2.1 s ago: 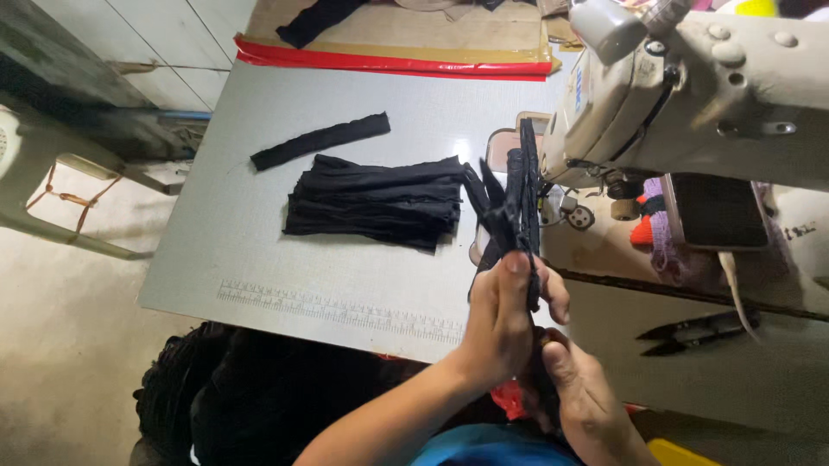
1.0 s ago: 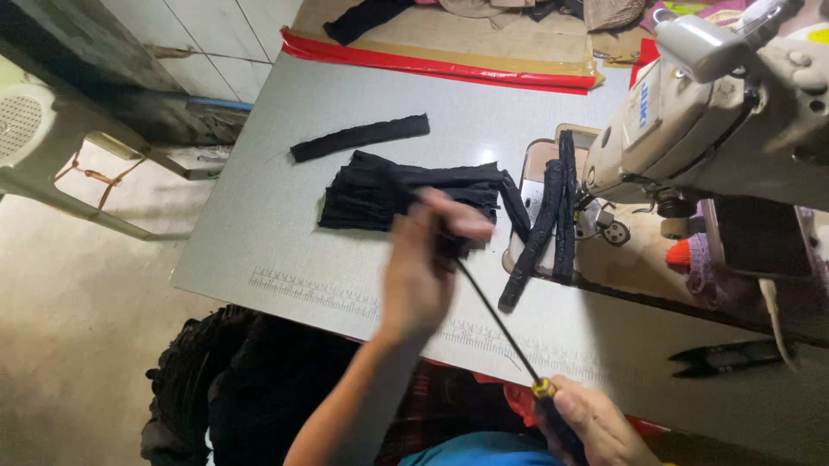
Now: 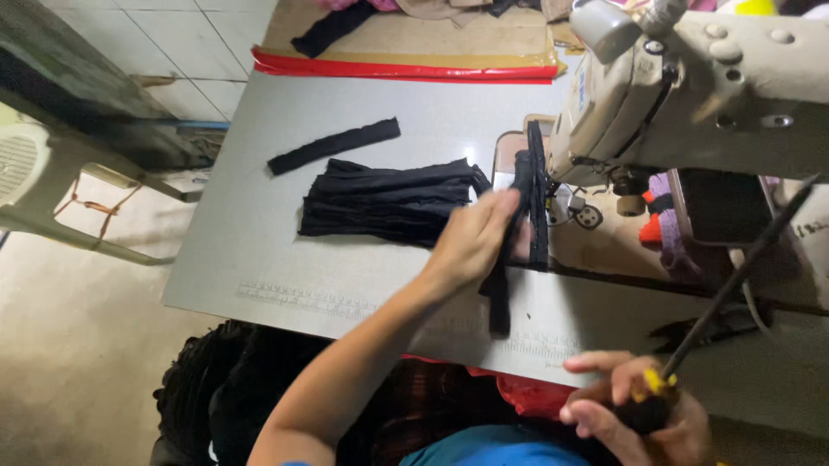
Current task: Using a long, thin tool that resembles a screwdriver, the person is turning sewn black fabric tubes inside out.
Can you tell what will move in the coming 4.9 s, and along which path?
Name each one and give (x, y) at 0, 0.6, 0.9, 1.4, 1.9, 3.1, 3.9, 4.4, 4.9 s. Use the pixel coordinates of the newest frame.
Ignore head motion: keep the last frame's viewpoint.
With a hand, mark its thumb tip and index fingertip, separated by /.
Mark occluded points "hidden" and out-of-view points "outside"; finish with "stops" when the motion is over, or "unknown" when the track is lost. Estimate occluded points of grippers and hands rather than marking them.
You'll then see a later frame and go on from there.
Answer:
long screwdriver with yellow-black handle: (693, 337) (591, 371) (600, 361) (621, 340) (633, 338) (655, 328) (608, 306) (536, 342) (535, 375)
black fabric tube: (499, 265) (520, 241) stops
black fabric tube: (334, 145) (346, 109) (443, 294) (467, 304) (483, 313) (511, 296) (505, 220) (505, 251) (504, 292)
left hand: (506, 196)/(516, 201) (359, 118)/(340, 110) (443, 271)/(464, 302) (480, 290)/(482, 267) (488, 280)/(492, 286) (538, 319)/(550, 303) (490, 276)/(513, 282) (484, 234)/(517, 260) (488, 270)/(519, 301)
right hand: (583, 409)/(618, 407) (624, 414)/(615, 385) (633, 391)/(632, 367) (657, 370)/(668, 338) (673, 374)/(685, 335) (716, 369)/(711, 312) (637, 353)/(636, 326) (554, 378)/(526, 364) (554, 407)/(531, 413)

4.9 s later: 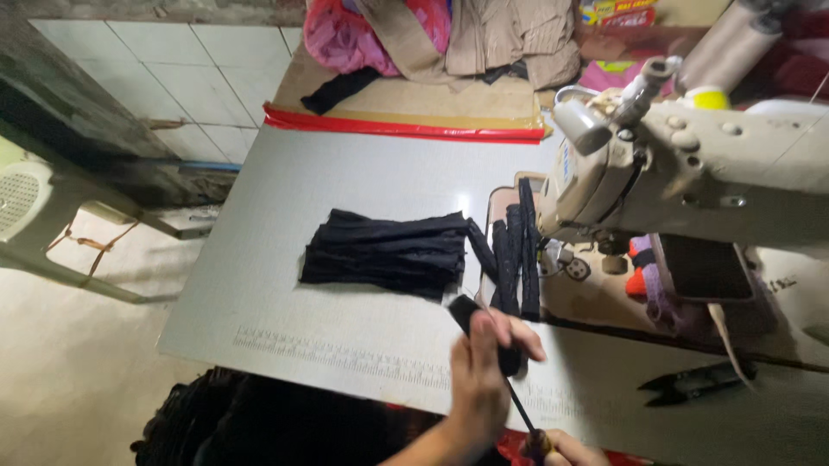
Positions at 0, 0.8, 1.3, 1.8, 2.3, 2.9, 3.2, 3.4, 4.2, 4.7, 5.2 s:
long screwdriver with yellow-black handle: (525, 417) (530, 380) (536, 369) (621, 413) (656, 321) (562, 356) (561, 359) (573, 365) (614, 292) (591, 385) (587, 375)
black fabric tube: (492, 339) (522, 297) (528, 299) (441, 284) (548, 410) (491, 319) stops
black fabric tube: hidden hidden hidden hidden hidden (435, 223) (418, 196) (463, 288) (506, 318) (493, 273) (498, 274)
left hand: (477, 317)/(507, 347) (501, 256)/(540, 279) (526, 303)/(551, 333) (462, 325)/(477, 346) (528, 452)/(521, 417) (435, 224)/(432, 223) (439, 198)/(440, 199) (478, 265)/(482, 265) (505, 325)/(496, 318) (485, 255)/(478, 232) (499, 264)/(489, 247)
right hand: (544, 451)/(522, 457) (548, 419)/(526, 409) (544, 379)/(522, 374) (593, 423)/(586, 426) (587, 412)/(607, 396) (548, 403)/(565, 413) (553, 404)/(570, 412) (601, 408)/(575, 396) (530, 337)/(561, 350) (610, 419)/(601, 401) (613, 415)/(607, 396)

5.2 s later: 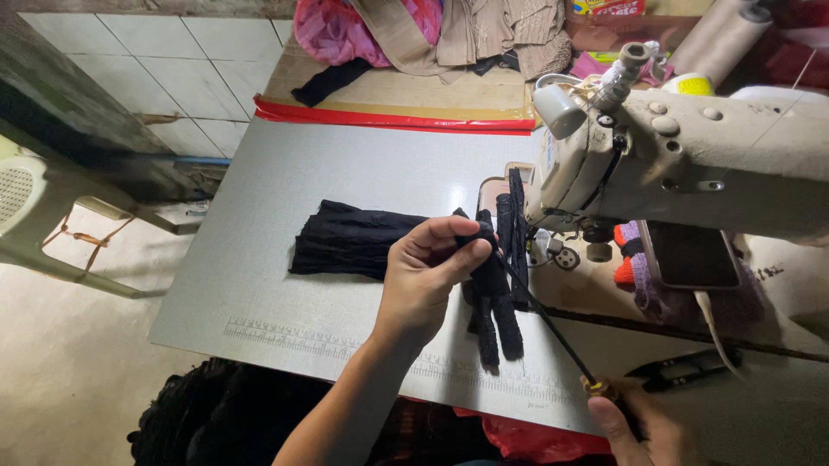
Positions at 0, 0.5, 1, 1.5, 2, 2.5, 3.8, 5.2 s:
long screwdriver with yellow-black handle: (576, 362) (581, 366) (590, 378) (593, 379) (592, 380) (557, 352) (546, 302) (534, 327)
black fabric tube: (484, 259) (492, 266) (497, 268) (489, 268) (490, 271) (492, 241) (471, 217) (485, 208)
left hand: (485, 249)/(475, 232) (503, 264)/(480, 246) (500, 248)/(496, 235) (496, 248)/(479, 236) (503, 261)/(486, 247) (486, 234)/(539, 236) (478, 186)/(467, 164) (491, 227)/(505, 219)
right hand: (601, 400)/(597, 383) (601, 409)/(605, 388) (608, 414)/(609, 401) (614, 416)/(619, 399) (614, 420)/(616, 403) (574, 385)/(555, 395) (559, 334)/(557, 337) (546, 353)/(526, 370)

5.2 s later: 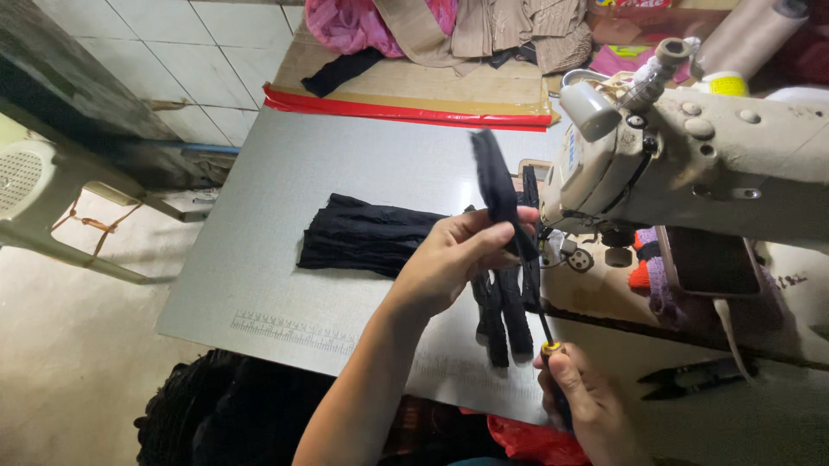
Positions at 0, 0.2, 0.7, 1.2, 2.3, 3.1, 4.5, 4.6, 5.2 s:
long screwdriver with yellow-black handle: (545, 329) (540, 328) (539, 329) (524, 346) (522, 350) (521, 347) (519, 347) (518, 355) (498, 358)
black fabric tube: (501, 207) (513, 230) (498, 216) (497, 272) (478, 261) (498, 273) (496, 274) (495, 275) (476, 266)
left hand: (508, 227)/(522, 219) (503, 203)/(529, 228) (465, 192)/(519, 208) (477, 232)/(506, 250) (468, 228)/(505, 254) (473, 226)/(510, 222) (448, 223)/(494, 230) (442, 228)/(492, 231) (444, 234)/(487, 256)
right hand: (557, 356)/(536, 373) (552, 357)/(530, 374) (552, 352)/(528, 378) (535, 366)/(515, 389) (534, 364)/(517, 386) (538, 360)/(512, 398) (529, 367)/(509, 389) (527, 372)/(503, 394) (520, 378)/(492, 405)

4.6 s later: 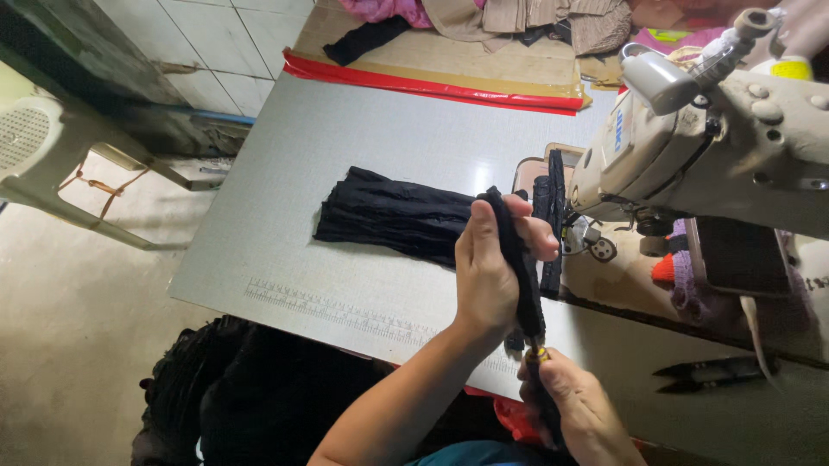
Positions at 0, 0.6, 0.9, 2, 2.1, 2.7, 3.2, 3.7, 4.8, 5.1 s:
long screwdriver with yellow-black handle: (538, 340) (518, 343) (542, 339) (600, 313) (584, 304) (505, 248) (536, 279) (627, 353) (596, 343) (599, 325)
black fabric tube: (518, 259) (499, 250) (529, 269) (510, 338) (526, 383) (470, 317) (515, 335) (538, 275) stops
black fabric tube: hidden hidden hidden hidden hidden hidden hidden (461, 210) (450, 174) (463, 188)
left hand: (477, 204)/(528, 211) (478, 211)/(521, 236) (519, 251)/(555, 267) (500, 332)/(499, 360) (521, 400)/(518, 412) (472, 337)/(476, 363) (506, 381)/(485, 376) (461, 214)/(466, 208) (460, 174)/(456, 172) (477, 183)/(482, 161)
right hand: (547, 358)/(520, 378) (541, 363)/(508, 388) (558, 348)/(525, 381) (532, 374)/(558, 372) (518, 352)/(549, 363) (471, 323)/(487, 317) (519, 342)/(548, 342) (595, 408)/(597, 382) (594, 381)/(607, 387) (619, 368)/(617, 354)

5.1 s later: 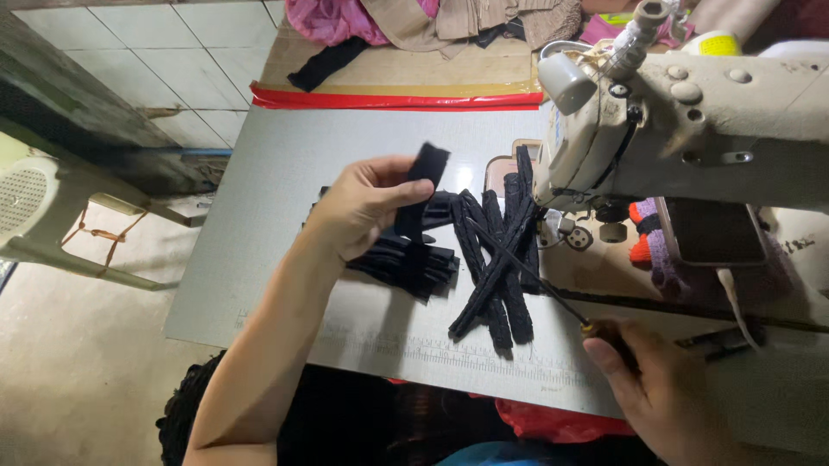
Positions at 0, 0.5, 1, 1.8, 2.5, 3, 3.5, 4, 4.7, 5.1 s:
long screwdriver with yellow-black handle: (571, 312) (583, 294) (586, 297) (607, 301) (616, 313) (620, 307) (592, 317) (597, 317) (528, 327) (537, 329)
black fabric tube: (417, 197) (446, 231) (444, 238) (447, 239) (449, 270) (470, 256) (480, 285) (471, 268) (472, 252) (484, 248)
left hand: (427, 191)/(433, 168) (453, 212)/(461, 211) (456, 218)/(464, 217) (461, 228)/(465, 227) (482, 245)/(483, 267) (473, 254)/(486, 232) (508, 287)/(517, 276) (483, 266)/(487, 261) (433, 209)/(471, 233) (465, 229)/(500, 223)
right hand: (593, 352)/(593, 338) (606, 332)/(619, 307) (609, 332)/(627, 309) (627, 329)/(646, 302) (640, 339)/(650, 320) (641, 337)/(656, 312) (612, 338)/(633, 312) (617, 339)/(632, 318) (548, 369)/(550, 334) (548, 364)/(551, 330)

